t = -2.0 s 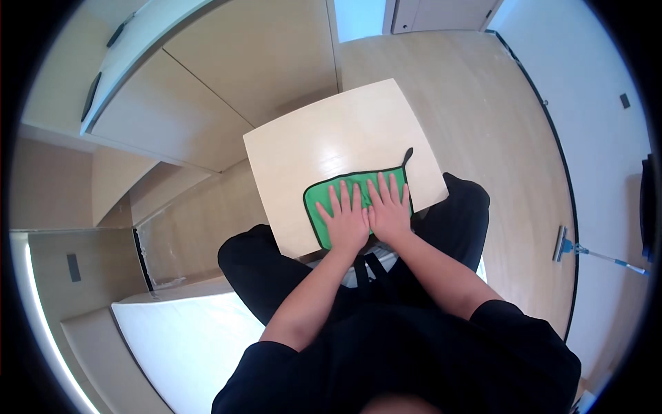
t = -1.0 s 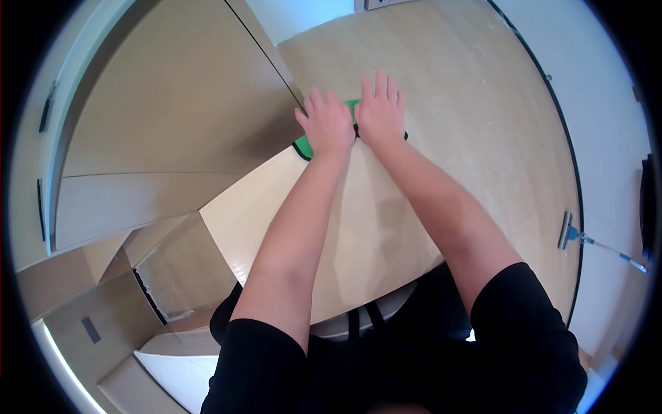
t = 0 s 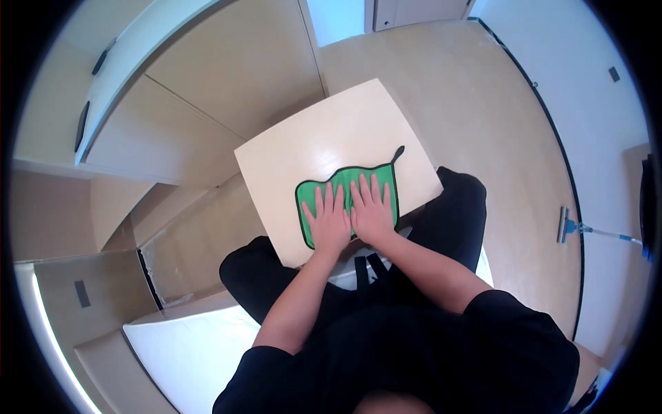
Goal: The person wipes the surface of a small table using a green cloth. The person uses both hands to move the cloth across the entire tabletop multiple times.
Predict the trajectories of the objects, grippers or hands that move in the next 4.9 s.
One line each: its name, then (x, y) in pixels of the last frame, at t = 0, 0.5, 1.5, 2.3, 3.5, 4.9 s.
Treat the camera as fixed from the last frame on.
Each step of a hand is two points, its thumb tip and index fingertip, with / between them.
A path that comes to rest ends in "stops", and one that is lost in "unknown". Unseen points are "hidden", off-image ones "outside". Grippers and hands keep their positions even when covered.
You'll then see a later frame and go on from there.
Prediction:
green cloth with black trim: (346, 203) (362, 192) (351, 102) (287, 178) (355, 130) (322, 214)
left hand: (344, 211)/(339, 187) (362, 196)/(356, 172) (338, 88)/(333, 92) (281, 194)/(263, 182) (353, 134)/(338, 115) (325, 225)/(304, 209)
right hand: (353, 209)/(354, 183) (371, 195)/(371, 171) (349, 83)/(358, 85) (283, 191)/(278, 169) (362, 133)/(363, 113) (326, 224)/(322, 198)

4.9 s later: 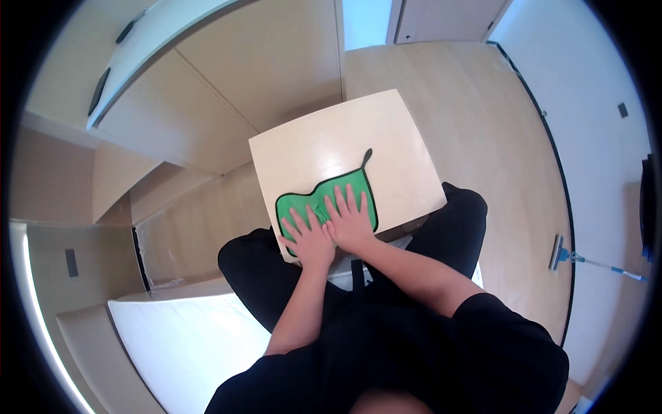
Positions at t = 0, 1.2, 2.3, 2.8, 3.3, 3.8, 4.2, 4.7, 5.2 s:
green cloth with black trim: (325, 212) (290, 139) (352, 212) (352, 152) (346, 121) (345, 132) (354, 195) (368, 204) (380, 145)
left hand: (326, 223)/(308, 205) (278, 134)/(266, 130) (356, 226)/(347, 204) (353, 157)/(339, 137) (341, 107)/(327, 95) (342, 137)/(331, 119) (353, 201)/(342, 179) (356, 212)/(346, 188) (300, 205)/(277, 187)
right hand: (328, 222)/(327, 197) (286, 127)/(295, 124) (359, 224)/(353, 199) (358, 156)/(359, 134) (350, 103)/(357, 88) (348, 134)/(353, 114) (359, 199)/(365, 174) (376, 199)/(391, 176) (383, 123)/(394, 105)

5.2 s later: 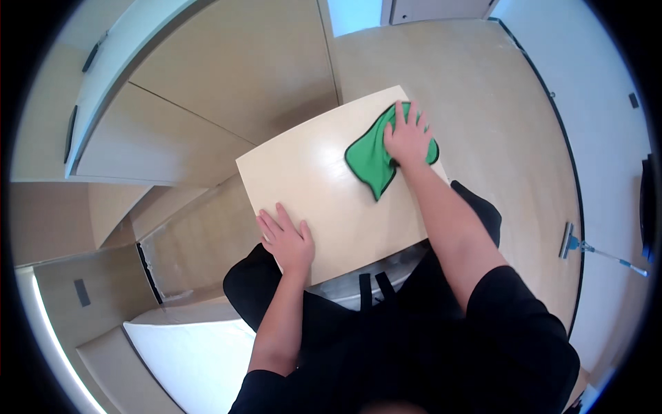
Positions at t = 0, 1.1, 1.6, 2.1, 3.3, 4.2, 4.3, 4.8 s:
green cloth with black trim: (386, 149) (332, 195) (387, 204) (290, 180) (365, 224) (291, 159) (300, 172) (380, 200)
left hand: (302, 224)/(276, 207) (302, 219)/(271, 206) (279, 225)/(265, 224) (287, 229)/(277, 226) (283, 221)/(279, 227) (287, 222)/(282, 229) (283, 221)/(280, 229) (279, 225)/(277, 230)
right hand: (388, 125)/(399, 102) (333, 193)/(331, 165) (392, 201)/(408, 174) (275, 188)/(283, 159) (377, 225)/(379, 196) (283, 156)/(284, 129) (298, 175)/(296, 148) (390, 189)/(396, 159)

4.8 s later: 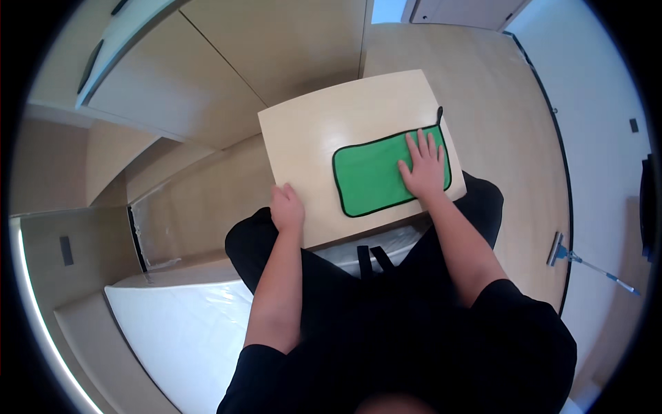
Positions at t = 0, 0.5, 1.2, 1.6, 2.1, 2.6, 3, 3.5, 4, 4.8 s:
green cloth with black trim: (390, 171) (401, 94) (315, 158) (382, 194) (414, 128) (402, 83) (420, 116) (427, 142) (341, 197) (369, 215)
left hand: (288, 185)/(283, 191) (292, 192)/(285, 198) (294, 185)/(283, 186) (284, 181)/(278, 190) (285, 188)/(280, 197) (282, 192)/(280, 201) (284, 185)/(281, 193) (278, 180)/(274, 188) (286, 177)/(281, 185) (377, 237)/(381, 208)
right hand: (400, 162)/(410, 134) (396, 80)/(410, 65) (302, 163)/(303, 133) (385, 193)/(402, 165) (413, 113)/(435, 101) (410, 70)/(419, 79) (436, 127)/(442, 139) (434, 166)/(453, 170) (294, 226)/(318, 206) (426, 150)/(442, 136)

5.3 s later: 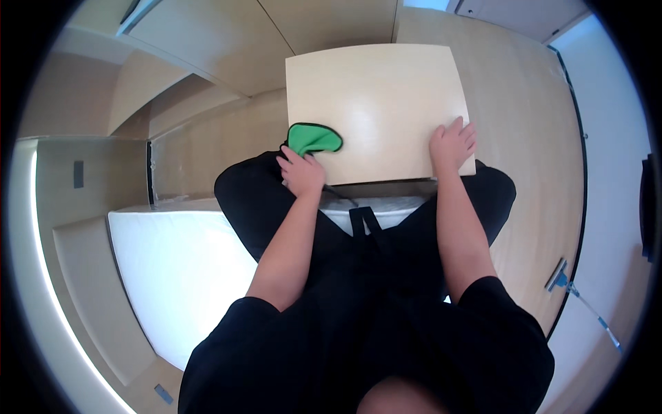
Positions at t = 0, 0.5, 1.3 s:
green cloth with black trim: (310, 143) (316, 182) (323, 144)
left hand: (307, 155)/(281, 150) (286, 149)/(283, 156) (358, 145)/(346, 117)

